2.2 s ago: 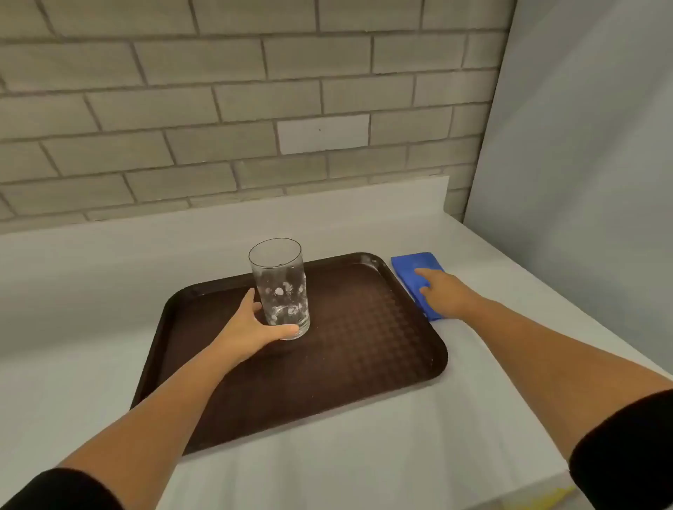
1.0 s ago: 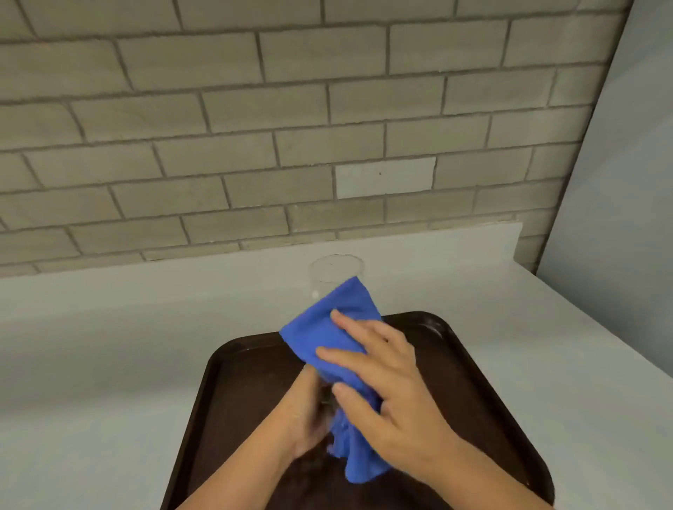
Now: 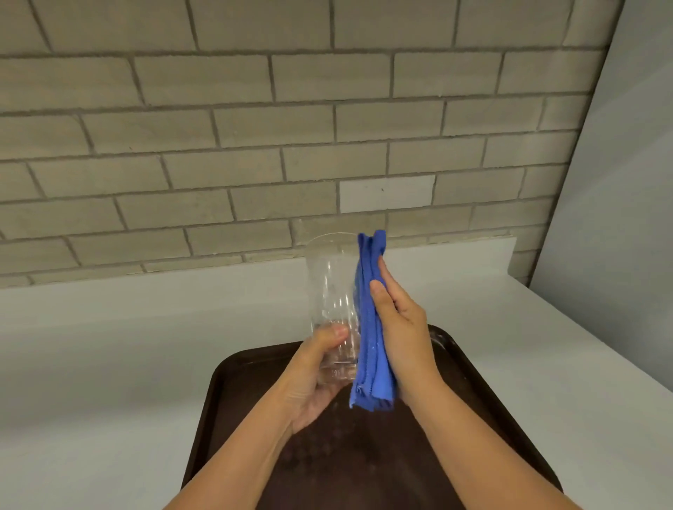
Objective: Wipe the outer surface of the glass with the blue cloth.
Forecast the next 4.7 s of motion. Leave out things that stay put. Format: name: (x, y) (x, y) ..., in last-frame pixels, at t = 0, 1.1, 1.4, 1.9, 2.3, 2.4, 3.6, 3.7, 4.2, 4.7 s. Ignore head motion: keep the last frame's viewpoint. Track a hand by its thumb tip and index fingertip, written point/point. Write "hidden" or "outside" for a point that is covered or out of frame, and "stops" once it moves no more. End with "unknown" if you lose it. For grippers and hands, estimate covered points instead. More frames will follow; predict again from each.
clear drinking glass: (335, 305) (318, 280) (320, 271) (343, 270) (384, 280) (382, 277) (312, 276) (315, 261) (323, 269) (364, 262)
blue cloth: (371, 321) (344, 335) (346, 276) (364, 297) (371, 353) (374, 352) (338, 278) (344, 259) (352, 269) (359, 344)
left hand: (356, 335)/(371, 333) (336, 294)/(357, 297) (334, 288)/(350, 293) (349, 297)/(353, 290) (387, 287)/(341, 269) (383, 282)/(334, 238) (322, 289)/(341, 279) (325, 278)/(338, 267) (329, 283)/(345, 272) (371, 277)/(337, 244)
right hand: (366, 280)/(369, 252) (339, 306)/(350, 259) (338, 242)/(353, 193) (370, 249)/(348, 247) (392, 296)/(363, 294) (399, 294)/(362, 290) (329, 239)/(336, 198) (340, 210)/(348, 177) (350, 223)/(360, 192) (387, 283)/(353, 287)

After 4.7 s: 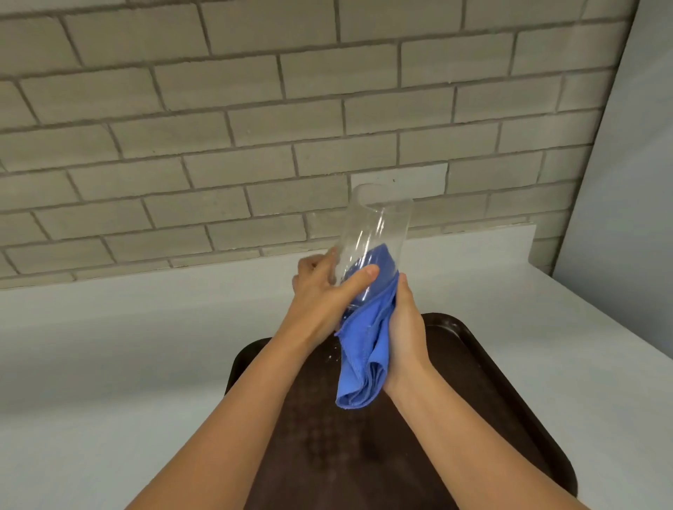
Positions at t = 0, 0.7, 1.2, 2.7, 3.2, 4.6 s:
clear drinking glass: (370, 250) (311, 251) (304, 262) (312, 268) (291, 269) (329, 260)
blue cloth: (366, 328) (327, 299) (324, 318) (338, 343) (319, 322) (361, 261)
left hand: (375, 264)/(344, 234) (319, 258)/(350, 265) (312, 261)/(348, 276) (340, 265)/(323, 267) (290, 265)/(340, 269) (332, 257)/(360, 260)
right hand: (392, 270)/(359, 275) (308, 279)/(322, 225) (310, 297)/(331, 242) (334, 313)/(342, 270) (309, 291)/(314, 237) (357, 217)/(360, 182)

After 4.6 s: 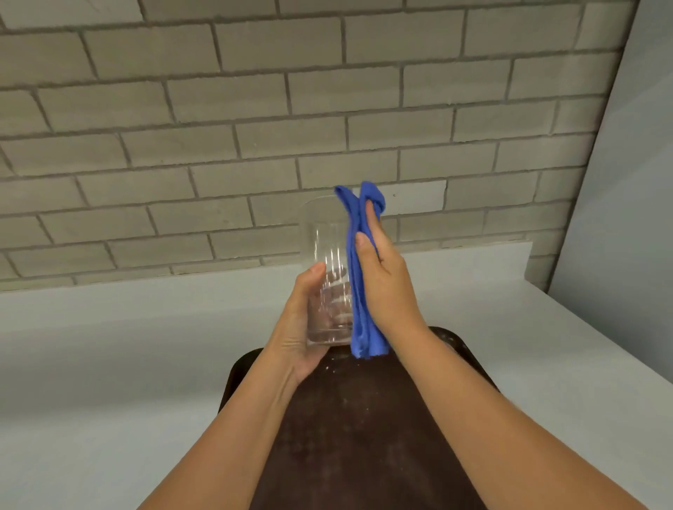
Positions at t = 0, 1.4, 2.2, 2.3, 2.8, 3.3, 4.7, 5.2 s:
clear drinking glass: (330, 271) (319, 267) (329, 267) (331, 269) (329, 259) (354, 255) (324, 270) (347, 232)
blue cloth: (361, 273) (335, 293) (353, 260) (355, 267) (356, 337) (368, 336) (355, 273) (359, 317)
left hand: (333, 269)/(360, 273) (330, 277)/(350, 271) (350, 287)/(361, 271) (346, 288)/(353, 269) (357, 282)/(331, 246) (363, 279)/(328, 249) (331, 279)/(349, 270) (352, 240)/(302, 204)
right hand: (358, 231)/(362, 198) (323, 277)/(314, 227) (343, 219)/(344, 182) (347, 226)/(351, 191) (367, 281)/(349, 269) (373, 272)/(354, 284) (355, 219)/(354, 190) (368, 253)/(342, 262)

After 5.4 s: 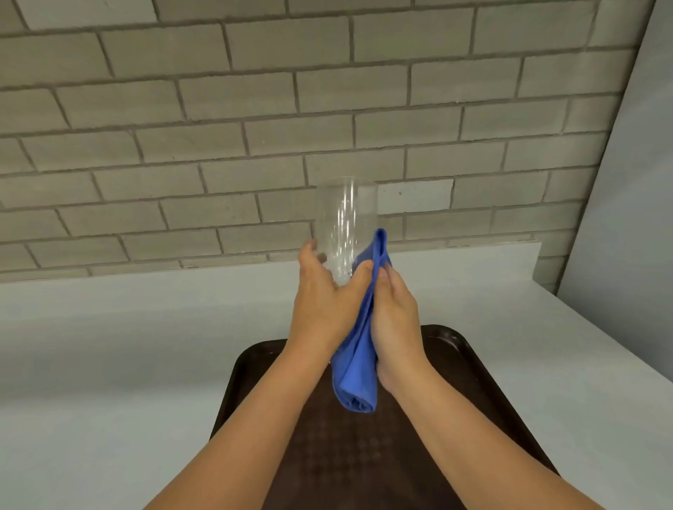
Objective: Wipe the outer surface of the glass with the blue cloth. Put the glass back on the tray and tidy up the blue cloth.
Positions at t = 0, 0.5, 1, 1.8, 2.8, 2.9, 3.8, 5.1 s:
clear drinking glass: (347, 242) (333, 272) (320, 265) (326, 285) (357, 362) stops
blue cloth: (364, 326) (356, 258) (342, 292) (428, 348) (477, 351) (476, 353) (450, 330) (620, 374)
left hand: (369, 259)/(319, 229) (343, 275)/(366, 275) (338, 275)/(357, 278) (350, 293)/(313, 266) (384, 391)/(341, 344) (387, 397)/(337, 336) (470, 250)/(489, 269) (574, 317)/(590, 314)
right hand: (374, 267)/(354, 256) (352, 216)/(358, 171) (337, 252)/(351, 206) (439, 293)/(417, 302) (503, 299)/(472, 301) (501, 300)/(471, 300) (493, 276)/(486, 257) (639, 314)/(642, 307)

